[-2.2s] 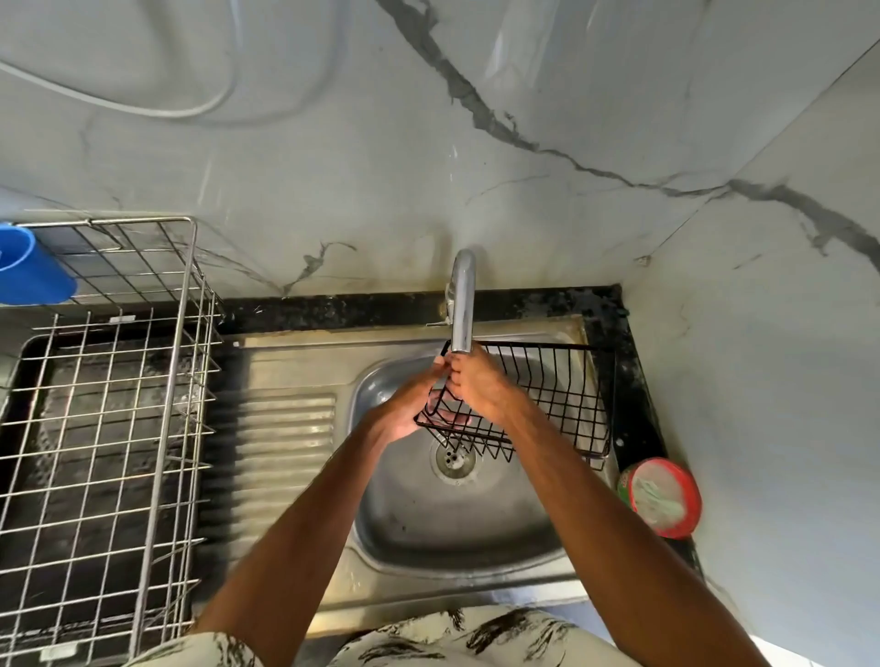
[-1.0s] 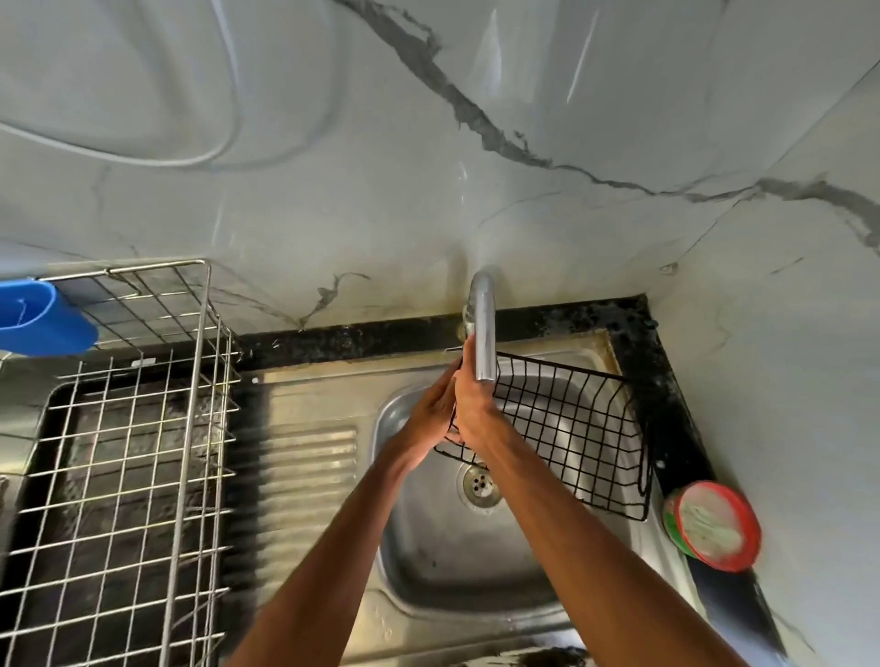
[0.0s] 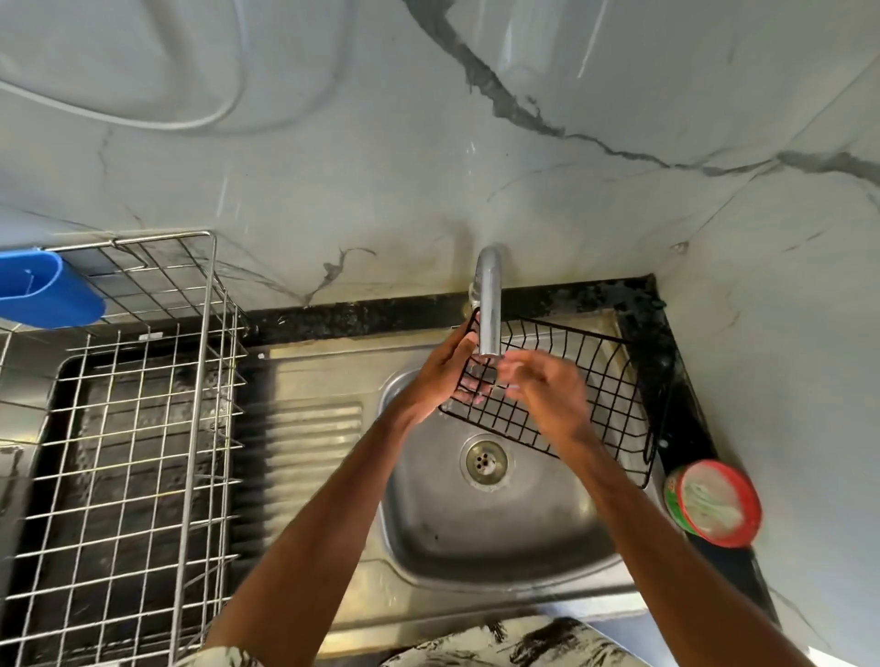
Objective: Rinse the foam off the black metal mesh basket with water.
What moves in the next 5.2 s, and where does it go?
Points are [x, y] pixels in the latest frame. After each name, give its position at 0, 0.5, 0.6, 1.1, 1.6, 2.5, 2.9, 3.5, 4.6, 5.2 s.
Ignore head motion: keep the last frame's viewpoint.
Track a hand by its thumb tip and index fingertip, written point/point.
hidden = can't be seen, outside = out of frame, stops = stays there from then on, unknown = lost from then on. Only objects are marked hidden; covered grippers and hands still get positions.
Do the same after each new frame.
black wire mesh basket: [554, 396] [531, 440] [527, 444] [524, 436] [514, 453] [498, 462] [476, 458] [461, 457] [442, 405] [438, 399]
left hand: [477, 338]/[482, 323] [482, 352]/[490, 342] [483, 356]/[488, 344] [462, 393]/[468, 380] [470, 377]/[470, 385] [477, 368]/[467, 362] [463, 385]/[440, 359] [460, 402]/[425, 350] [448, 358]/[413, 301] [445, 361]/[411, 297]
right hand: [514, 360]/[506, 355] [529, 375]/[536, 384] [526, 380]/[526, 398] [534, 382]/[540, 403] [493, 350]/[475, 356] [481, 348]/[462, 367] [496, 360]/[480, 381] [467, 417]/[471, 367] [468, 389]/[460, 338] [468, 399]/[464, 349]

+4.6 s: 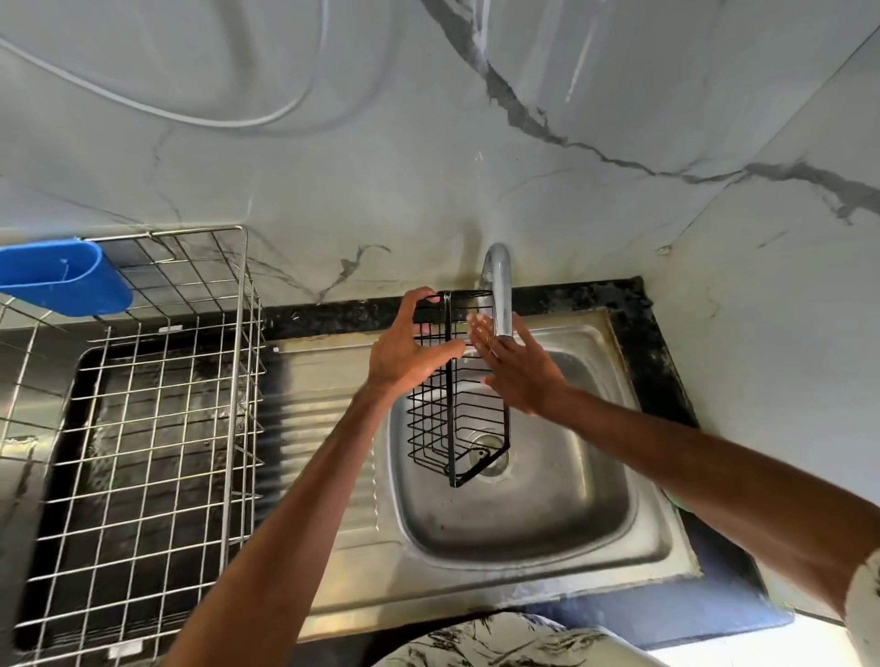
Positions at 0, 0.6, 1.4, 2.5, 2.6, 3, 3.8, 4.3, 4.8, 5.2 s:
black wire mesh basket: [458, 385] [454, 379] [452, 348] [447, 371] [445, 372] [446, 363] [440, 352] [436, 355] [453, 356] [450, 361]
left hand: [464, 340]/[431, 291] [461, 344]/[429, 286] [451, 337]/[411, 282] [441, 323]/[417, 334] [440, 336]/[392, 340] [427, 338]/[377, 321] [439, 335]/[387, 300] [449, 326]/[388, 296] [452, 339]/[395, 299] [436, 348]/[396, 304]
right hand: [477, 375]/[471, 328] [478, 384]/[474, 338] [476, 421]/[468, 393] [491, 361]/[477, 377] [489, 360]/[483, 373] [480, 383]/[467, 358] [491, 389]/[477, 365] [486, 394]/[473, 356] [482, 381]/[478, 344] [483, 417]/[469, 406]

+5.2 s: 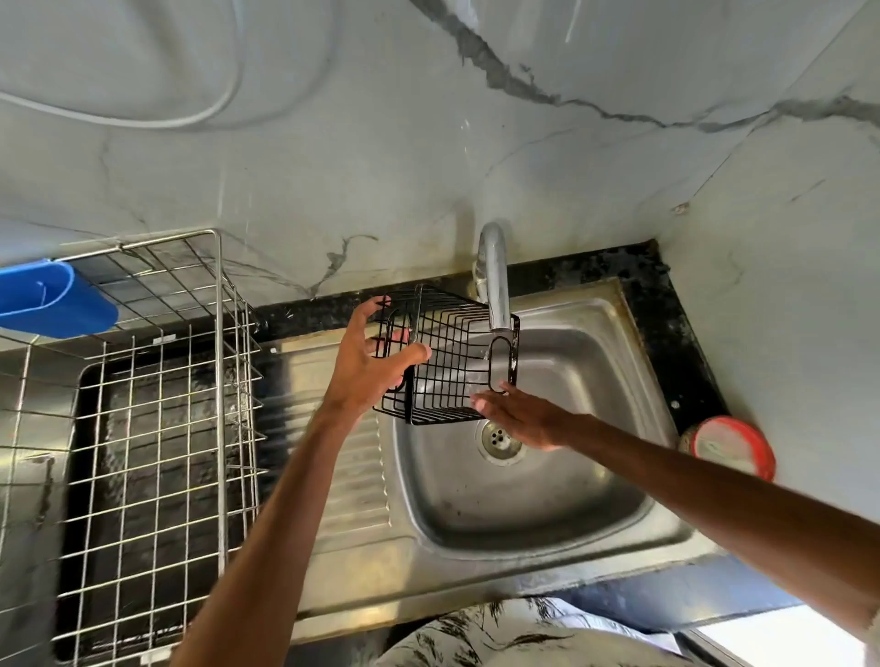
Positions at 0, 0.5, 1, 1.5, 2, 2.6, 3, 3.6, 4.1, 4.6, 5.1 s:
black wire mesh basket: [445, 358] [443, 387] [452, 396] [456, 383] [443, 379] [447, 379] [460, 374] [475, 364] [466, 365] [505, 401] [508, 400]
left hand: [428, 348]/[385, 300] [440, 386]/[369, 348] [409, 339]/[396, 347] [448, 360]/[424, 366] [459, 360]/[425, 375] [460, 366]/[432, 374] [476, 365]/[419, 356] [479, 377]/[433, 355] [470, 382]/[429, 362] [463, 417]/[472, 408] [480, 417]/[473, 406]
right hand: [489, 408]/[474, 396] [473, 407]/[471, 420] [492, 394]/[481, 397] [505, 345]/[500, 326] [464, 414]/[452, 378] [470, 436]/[465, 406] [486, 380]/[475, 341] [503, 427]/[487, 439] [510, 407]/[502, 407] [538, 377]/[528, 365] [505, 382]/[522, 336]

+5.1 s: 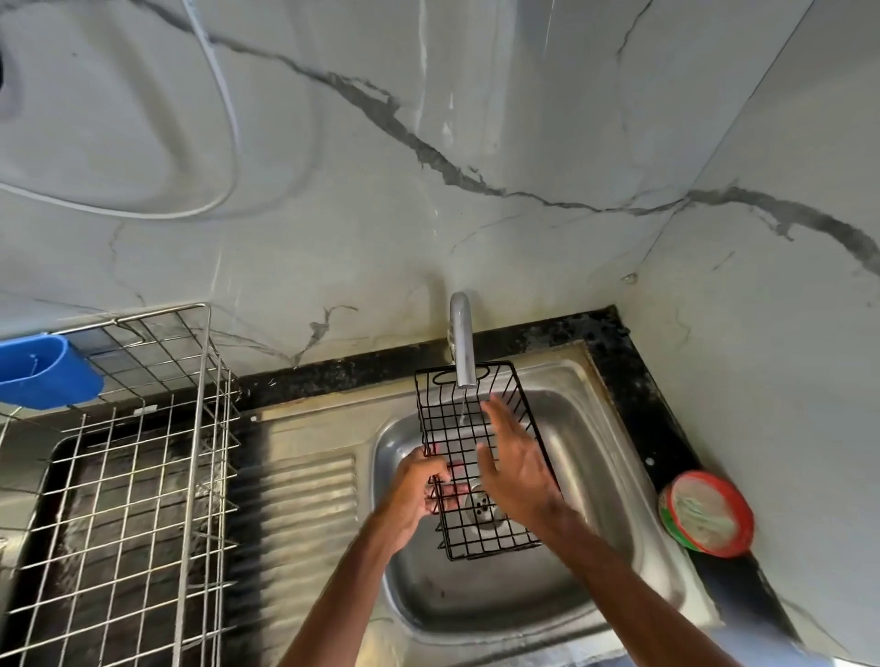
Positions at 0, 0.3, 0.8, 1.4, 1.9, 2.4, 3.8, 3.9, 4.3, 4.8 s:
black wire mesh basket: [481, 458] [505, 454] [491, 446] [482, 442] [479, 428] [478, 428] [472, 414] [474, 413] [473, 417] [454, 412]
left hand: [453, 475]/[449, 467] [465, 477]/[466, 462] [464, 457]/[459, 441] [455, 460]/[446, 430] [445, 454]/[440, 419] [449, 457]/[445, 422] [439, 447]/[445, 410] [441, 446]/[446, 409] [445, 450]/[434, 413] [439, 455]/[419, 415]
right hand: [476, 439]/[491, 394] [451, 468]/[456, 402] [458, 427]/[468, 387] [434, 464]/[437, 409] [438, 463]/[427, 419] [469, 399]/[459, 395] [470, 384]/[453, 395] [464, 378]/[444, 392] [444, 435]/[479, 399] [476, 380]/[461, 381]

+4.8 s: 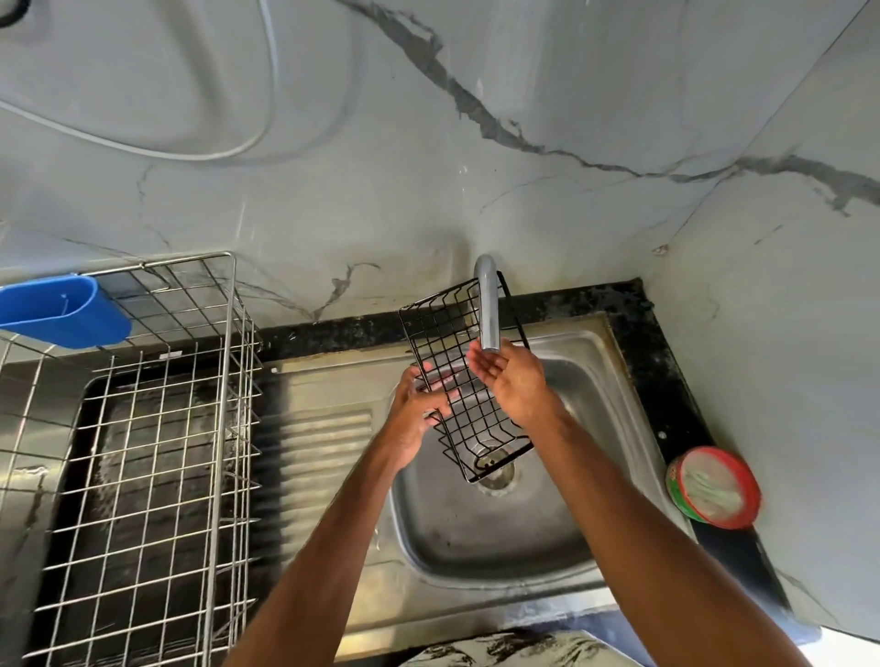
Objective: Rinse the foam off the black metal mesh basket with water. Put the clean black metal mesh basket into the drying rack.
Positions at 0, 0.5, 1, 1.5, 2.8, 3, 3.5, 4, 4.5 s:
black wire mesh basket: [473, 375] [477, 372] [454, 410] [451, 424] [445, 414] [445, 411] [438, 445] [433, 454] [371, 468]
left hand: [457, 415]/[437, 376] [459, 407]/[446, 369] [452, 414]/[412, 398] [442, 420]/[409, 410] [437, 409]/[395, 402] [441, 409]/[396, 402] [435, 414]/[427, 426] [429, 455]/[435, 416] [395, 474]/[405, 458]
right hand: [497, 345]/[481, 345] [479, 386]/[472, 392] [494, 363]/[485, 360] [486, 332]/[482, 333] [490, 318]/[484, 321] [487, 318]/[481, 321] [429, 464]/[468, 412] [409, 498]/[494, 391] [364, 503]/[472, 399]

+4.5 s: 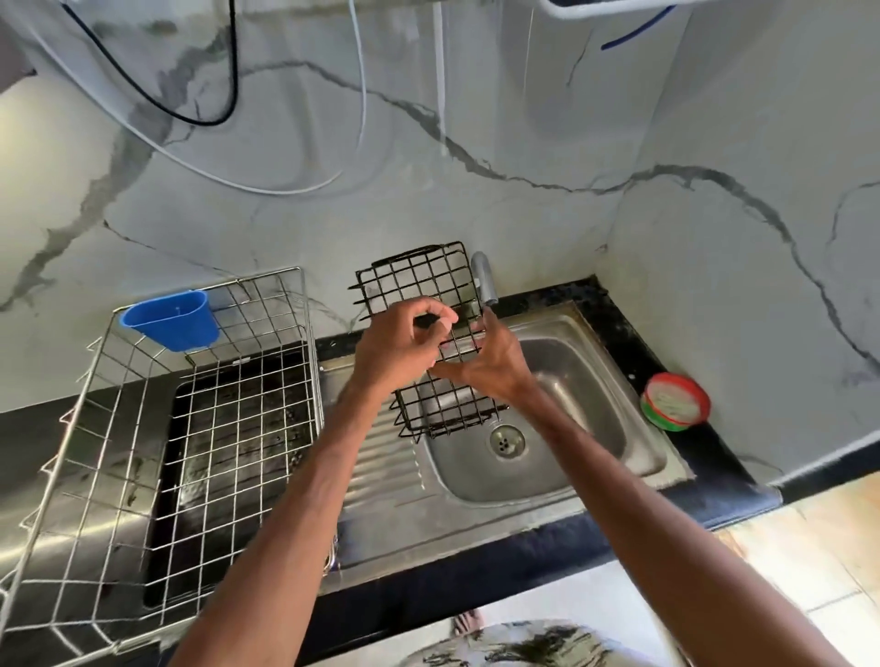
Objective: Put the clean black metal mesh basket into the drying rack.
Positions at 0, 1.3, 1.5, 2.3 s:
black wire mesh basket: [429, 340] [170, 346] [158, 402] [208, 445]
left hand: [448, 320]/[452, 312] [113, 376]/[120, 326] [115, 426]/[129, 385] [183, 459]/[184, 441]
right hand: [426, 366]/[484, 311] [175, 371]/[219, 369] [142, 419]/[212, 406] [209, 448]/[276, 416]

